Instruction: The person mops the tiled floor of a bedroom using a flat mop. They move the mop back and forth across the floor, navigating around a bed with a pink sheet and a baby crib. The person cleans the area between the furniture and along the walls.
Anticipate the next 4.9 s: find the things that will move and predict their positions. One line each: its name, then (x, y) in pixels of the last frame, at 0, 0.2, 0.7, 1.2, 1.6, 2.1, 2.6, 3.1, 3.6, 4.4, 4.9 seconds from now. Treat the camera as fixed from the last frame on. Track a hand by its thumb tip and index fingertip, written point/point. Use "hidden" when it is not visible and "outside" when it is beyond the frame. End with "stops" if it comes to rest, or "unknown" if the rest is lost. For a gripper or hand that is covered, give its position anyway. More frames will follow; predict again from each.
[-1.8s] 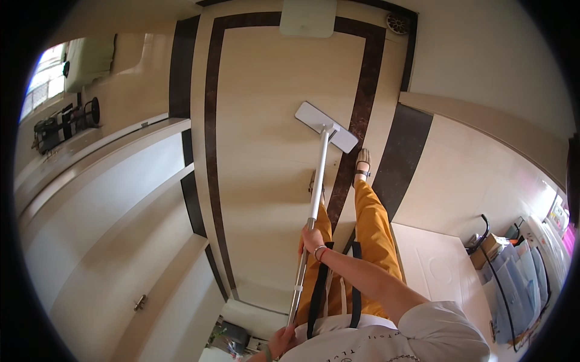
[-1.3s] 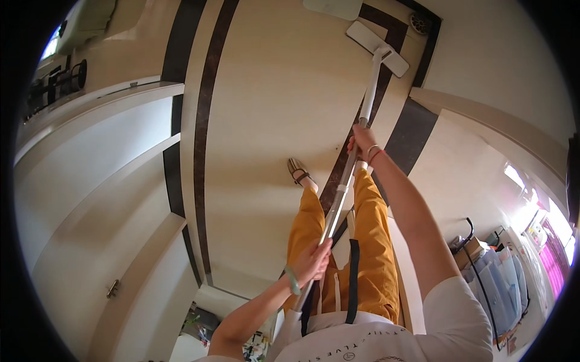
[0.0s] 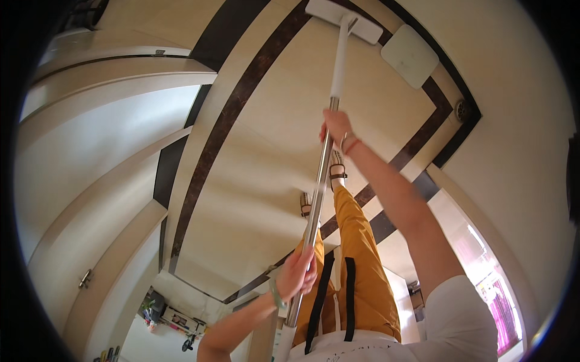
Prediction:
white flat mop with metal handle: (334, 98) (335, 52) (243, 144) (254, 262) (255, 231) (294, 221) (312, 252) (342, 247) (283, 278) (335, 283) (387, 281)
left hand: (309, 248)/(312, 267) (321, 180)/(326, 205) (242, 267)/(251, 281) (245, 343)/(253, 351) (242, 320)/(247, 333) (259, 311)/(261, 325) (265, 334)/(266, 347) (283, 316)/(277, 326) (235, 341)/(232, 351) (280, 346)/(276, 356) (345, 318)/(333, 325)
right hand: (325, 110)/(324, 122) (332, 60)/(333, 67) (249, 145)/(250, 152) (254, 265)/(256, 272) (250, 236)/(253, 241) (285, 218)/(284, 221) (296, 252)/(294, 253) (325, 233)/(321, 236) (267, 273)/(263, 277) (319, 276)/(312, 281) (375, 269)/(370, 271)

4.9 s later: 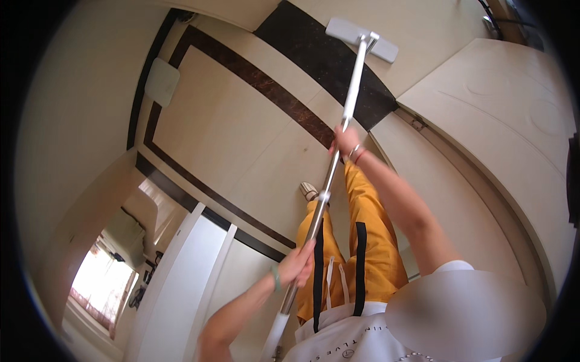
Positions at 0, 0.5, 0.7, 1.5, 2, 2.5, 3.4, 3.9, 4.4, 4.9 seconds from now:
white flat mop with metal handle: (347, 118) (313, 189) (285, 234) (349, 97) (300, 188) (299, 89) outside outside hidden hidden
left hand: (312, 241)/(309, 261) (280, 291)/(282, 302) (266, 321)/(269, 331) (320, 215)/(322, 232) (270, 321)/(280, 332) (188, 258)/(193, 278) outside/(240, 20) unknown
right hand: (336, 127)/(335, 137) (307, 193)/(305, 199) (281, 237)/(282, 243) (344, 95)/(342, 106) (286, 195)/(285, 205) (289, 99)/(276, 107) (349, 14)/(339, 15) outside outside unknown

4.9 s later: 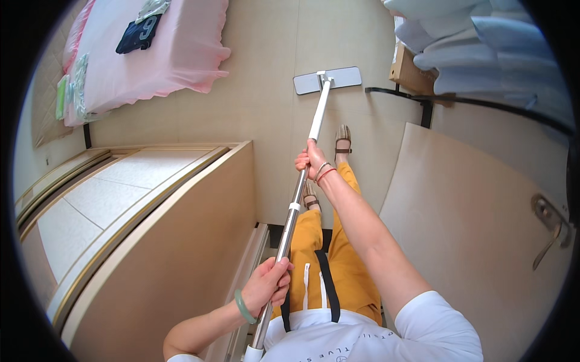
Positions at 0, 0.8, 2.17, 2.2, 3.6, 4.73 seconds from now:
white flat mop with metal handle: (313, 138) (302, 13) outside outside outside hidden
left hand: (285, 260)/(291, 271) (278, 66)/(288, 78) outside outside unknown
right hand: (311, 138)/(305, 151) (305, 39)/(303, 48) outside outside outside outside

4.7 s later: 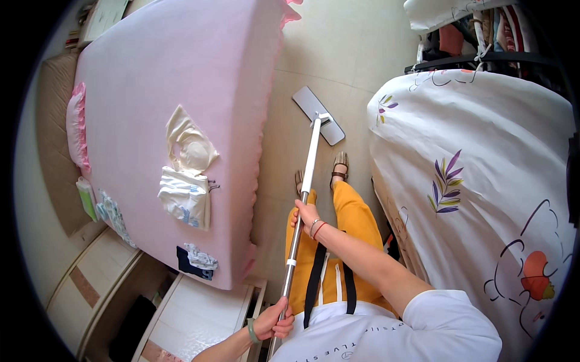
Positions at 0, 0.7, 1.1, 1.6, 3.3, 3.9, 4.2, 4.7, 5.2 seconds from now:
white flat mop with metal handle: (304, 192) (344, 48) (325, 56) outside outside outside outside outside outside
left hand: (282, 297)/(287, 315) (304, 110)/(304, 136) (263, 129)/(260, 152) outside/(310, 2) outside outside outside outside outside
right hand: (297, 198)/(296, 206) (341, 65)/(335, 72) (320, 77)/(312, 87) outside/(339, 1) outside outside outside outside outside

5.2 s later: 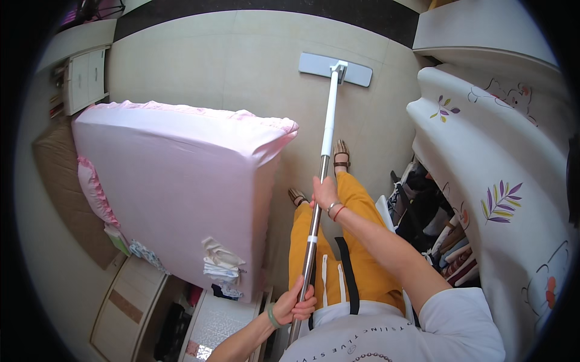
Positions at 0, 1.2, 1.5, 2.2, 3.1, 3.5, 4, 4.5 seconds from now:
white flat mop with metal handle: (325, 157) (331, 151) (319, 205) (359, 59) (337, 133) (318, 65) (310, 204) (318, 142)
left hand: (300, 277)/(305, 298) (316, 252)/(319, 270) (305, 298)/(308, 315) (347, 144)/(345, 170) (319, 231)/(318, 250) (305, 153)/(310, 174) (303, 295)/(309, 312) (307, 238)/(309, 259)
right hand: (315, 177)/(317, 186) (320, 170)/(320, 179) (309, 223)/(310, 231) (348, 72)/(346, 80) (328, 147)/(327, 158) (314, 77)/(312, 84) (304, 221)/(308, 228) (312, 159)/(313, 169)

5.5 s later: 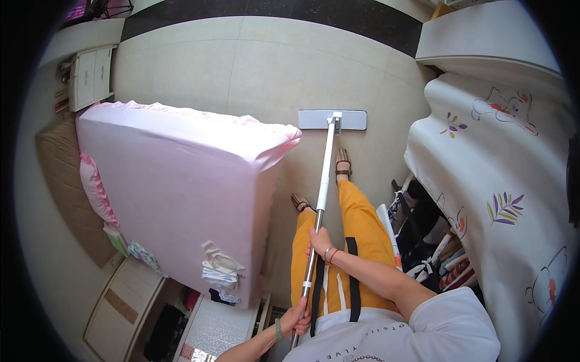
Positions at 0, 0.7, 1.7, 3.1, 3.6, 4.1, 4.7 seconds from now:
white flat mop with metal handle: (320, 210) (369, 74) (315, 211) (297, 236) (349, 159) (297, 237) (322, 172)
left hand: (303, 298)/(306, 315) (353, 146)/(349, 171) (288, 279)/(287, 293) (268, 299)/(265, 309) (321, 228)/(319, 241) (279, 302)/(279, 312) (295, 250)/(293, 265)
right hand: (310, 226)/(313, 234) (362, 85)/(359, 91) (306, 218)/(305, 225) (287, 242)/(287, 247) (345, 158)/(345, 161) (294, 242)/(293, 246) (318, 177)/(317, 182)

